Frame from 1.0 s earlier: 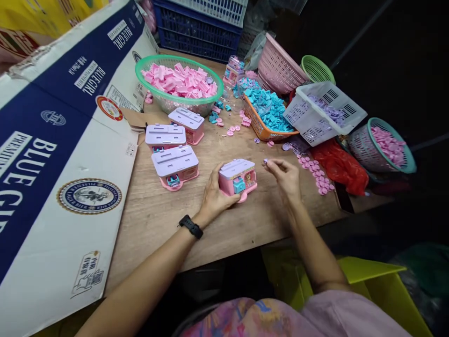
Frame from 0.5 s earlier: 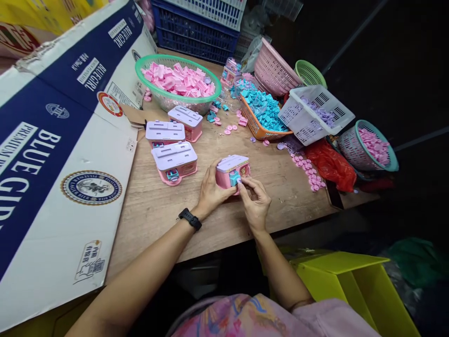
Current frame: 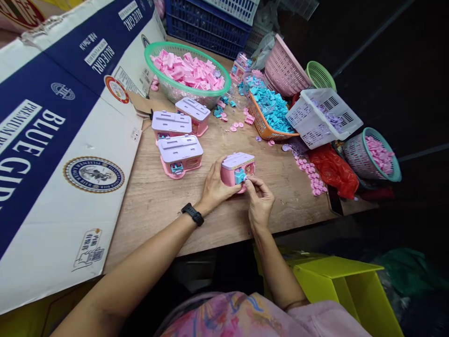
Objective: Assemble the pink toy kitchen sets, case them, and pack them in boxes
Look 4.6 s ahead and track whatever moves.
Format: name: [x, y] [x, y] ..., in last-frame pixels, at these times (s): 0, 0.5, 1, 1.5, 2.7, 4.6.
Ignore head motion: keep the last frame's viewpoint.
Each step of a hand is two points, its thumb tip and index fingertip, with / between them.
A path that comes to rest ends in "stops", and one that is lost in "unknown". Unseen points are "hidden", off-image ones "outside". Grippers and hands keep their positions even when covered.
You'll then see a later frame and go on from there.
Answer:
pink toy kitchen with purple lid: [238, 169] [237, 169] [237, 169] [239, 181] [192, 195] hidden
pink toy kitchen with purple lid: [180, 154] [180, 154] [180, 154] [180, 154] [159, 164] hidden
right hand: [246, 181]/[247, 178] [247, 181]/[246, 180] [246, 182]/[242, 182] [257, 184]/[252, 180] [196, 117]/[197, 104] [406, 290]/[395, 284]

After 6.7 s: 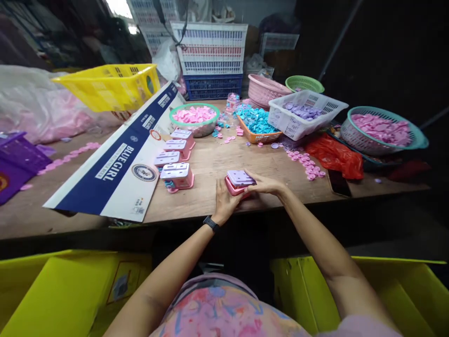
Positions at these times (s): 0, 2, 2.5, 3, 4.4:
pink toy kitchen with purple lid: [239, 181] hidden hidden hidden [200, 137]
pink toy kitchen with purple lid: hidden hidden [354, 308] [382, 290] [227, 147]
right hand: [241, 191]/[240, 170] [405, 292]/[402, 297] [348, 297]/[354, 297] [389, 298]/[402, 293] unknown

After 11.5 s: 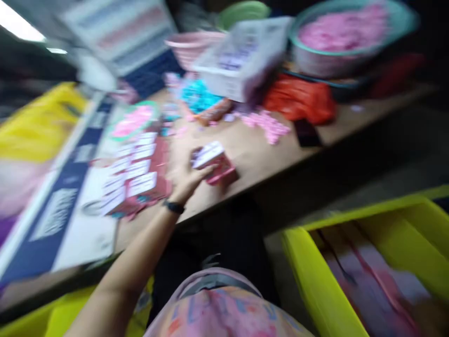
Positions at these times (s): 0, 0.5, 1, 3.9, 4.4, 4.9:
pink toy kitchen with purple lid: [213, 162] [205, 152] [174, 131] stops
pink toy kitchen with purple lid: hidden hidden [255, 169] [178, 145] stops
left hand: [216, 167]/[203, 149] [198, 165]/[180, 147] [203, 200]/[205, 182] [190, 165]/[195, 165] [194, 193]/[191, 172] [138, 157]/[139, 143]

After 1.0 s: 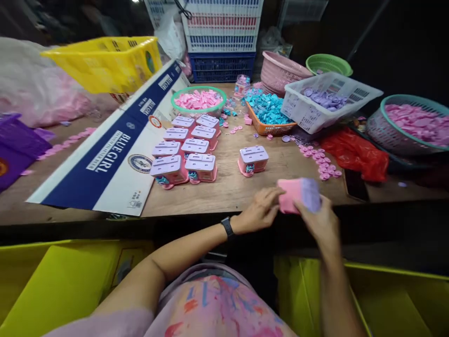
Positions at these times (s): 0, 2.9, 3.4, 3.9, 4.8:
pink toy kitchen with purple lid: [299, 196] [237, 143] stops
left hand: [278, 207]/[287, 192] [262, 169]/[261, 170] [258, 195]/[262, 176] [205, 137]/[209, 125] [259, 170]/[259, 161]

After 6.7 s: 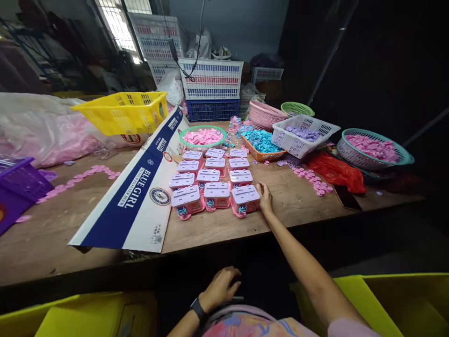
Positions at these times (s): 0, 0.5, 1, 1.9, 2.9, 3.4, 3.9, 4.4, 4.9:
handful of pink plastic parts: hidden hidden hidden hidden hidden [206, 138] [203, 136] [198, 158] [203, 159]
right hand: [259, 184]/[258, 182] [257, 186]/[255, 187] [259, 183]/[255, 187] [201, 139]/[200, 132] [208, 142]/[202, 135] [207, 142]/[202, 136] [195, 133]/[199, 129] [195, 153]/[197, 158] [195, 151]/[199, 156]

